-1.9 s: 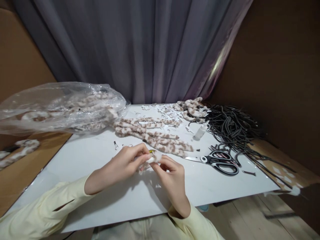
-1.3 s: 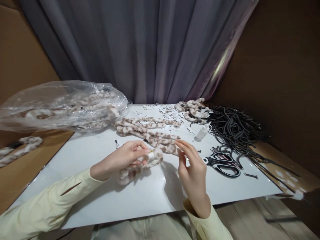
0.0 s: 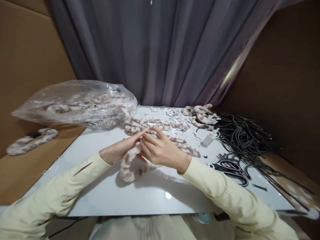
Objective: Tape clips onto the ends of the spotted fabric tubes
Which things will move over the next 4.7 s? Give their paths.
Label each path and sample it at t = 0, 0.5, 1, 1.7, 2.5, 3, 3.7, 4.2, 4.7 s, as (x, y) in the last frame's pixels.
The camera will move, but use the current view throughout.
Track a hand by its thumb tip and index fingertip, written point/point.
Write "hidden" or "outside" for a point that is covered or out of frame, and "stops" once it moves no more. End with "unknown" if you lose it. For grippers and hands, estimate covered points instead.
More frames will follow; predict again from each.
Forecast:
spotted furry fabric tube: (128, 173) (127, 167) (125, 169) (129, 181) (132, 180) (133, 185) (130, 189) (131, 201) (124, 204)
white tape roll with yellow core: (157, 154) (154, 156) (144, 143) stops
left hand: (146, 130)/(149, 143) (124, 137)/(123, 136) (117, 130)/(114, 142) (130, 145)/(131, 148) (129, 139)/(131, 150) (129, 142)/(134, 145) (131, 145)/(137, 149) (136, 149)/(141, 157) (134, 145)/(138, 154)
right hand: (141, 149)/(142, 146) (159, 158)/(158, 160) (151, 156)/(152, 162) (134, 148)/(137, 148) (134, 149)/(136, 152) (135, 148)/(136, 149) (129, 150)/(134, 153) (133, 155)/(132, 156) (136, 154)/(136, 156)

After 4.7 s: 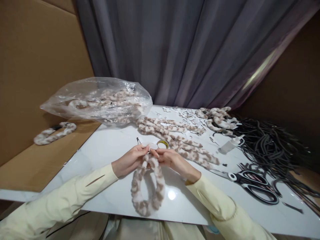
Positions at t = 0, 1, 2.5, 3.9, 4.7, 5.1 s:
spotted furry fabric tube: (145, 209) (131, 175) (150, 154) (141, 163) (131, 152) (132, 151)
left hand: (153, 147)/(156, 156) (141, 142)/(130, 150) (150, 161)/(144, 169) (139, 160)/(141, 160) (149, 162)/(147, 163) (148, 161)/(144, 163)
right hand: (156, 157)/(156, 159) (155, 153)/(156, 158) (154, 159)/(146, 150) (153, 161)/(148, 164) (152, 161)/(151, 156) (154, 160)/(152, 158)

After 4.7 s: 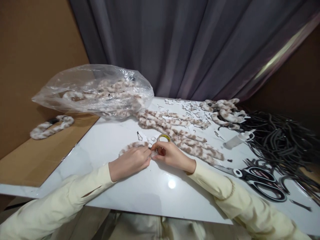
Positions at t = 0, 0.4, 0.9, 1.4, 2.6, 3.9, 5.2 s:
spotted furry fabric tube: (131, 147) (132, 146) (130, 146) (131, 145) (131, 144) (165, 131) (186, 139)
left hand: (150, 157)/(148, 158) (150, 156)/(146, 159) (149, 155)/(146, 157) (149, 155)/(147, 156) (148, 156)/(145, 157) (163, 135)/(160, 143) (163, 131)/(161, 137)
right hand: (154, 157)/(152, 151) (156, 155)/(154, 154) (153, 155)/(155, 156) (153, 154)/(156, 154) (154, 156)/(152, 155) (175, 144)/(176, 147) (183, 128)/(191, 130)

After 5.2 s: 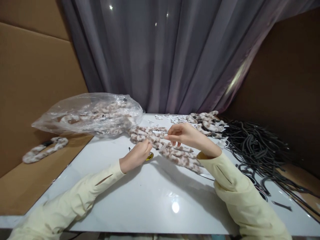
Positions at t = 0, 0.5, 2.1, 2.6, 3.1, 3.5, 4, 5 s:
spotted furry fabric tube: (167, 150) (154, 138) (147, 147) (148, 146) (151, 148) (153, 149) (152, 148) (138, 165)
white tape roll with yellow core: (149, 157) (147, 146) (142, 167) (143, 166) (146, 166) (156, 172) (149, 164) (152, 173)
left hand: (150, 144)/(147, 150) (145, 134)/(142, 141) (145, 149)/(145, 151) (149, 151)/(151, 151) (147, 154)/(148, 161) (151, 151)/(146, 160) (150, 153)/(142, 161) (155, 150)/(150, 161)
right hand: (162, 141)/(170, 142) (156, 135)/(157, 157) (155, 152)/(153, 158) (158, 153)/(153, 159) (158, 152)/(154, 157) (160, 150)/(158, 156) (157, 150)/(157, 154) (156, 147)/(165, 140)

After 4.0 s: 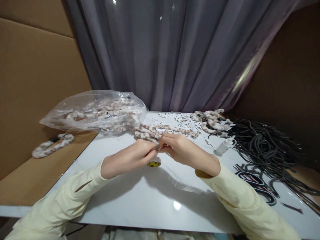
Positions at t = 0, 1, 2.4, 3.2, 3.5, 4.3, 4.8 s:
spotted furry fabric tube: (158, 146) (144, 162) (154, 154) (159, 148) (160, 150) (177, 156) (176, 157)
white tape roll with yellow core: (154, 162) (157, 171) (161, 166) (158, 165) stops
left hand: (155, 150)/(148, 158) (161, 148)/(155, 158) (158, 147)/(157, 152) (156, 148)/(159, 148) (157, 150)/(160, 151) (160, 148)/(162, 145) (161, 149)/(161, 154)
right hand: (162, 147)/(162, 152) (161, 145)/(171, 138) (164, 146)/(159, 152) (160, 146)/(161, 150) (162, 150)/(163, 153) stops

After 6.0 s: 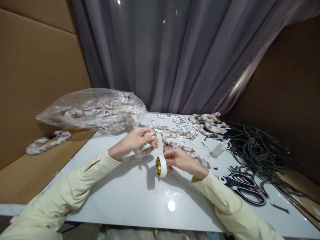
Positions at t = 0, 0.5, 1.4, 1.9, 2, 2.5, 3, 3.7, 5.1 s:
spotted furry fabric tube: (142, 152) (161, 145) (167, 161) (170, 164) (170, 164) (172, 165) (170, 161) (167, 158) (164, 174)
white tape roll with yellow core: (161, 167) (151, 157) (156, 176) (156, 177) (157, 177) (157, 177) hidden hidden (171, 151)
left hand: (159, 137)/(157, 141) (160, 145)/(156, 150) (165, 151)/(165, 154) (165, 155)/(166, 159) (164, 156)/(169, 158) (165, 159)/(171, 160) (165, 157)/(165, 162) (163, 151)/(167, 152) (159, 175)/(165, 175)
right hand: (159, 163)/(157, 166) (158, 152)/(158, 163) (166, 164)/(158, 163) unknown

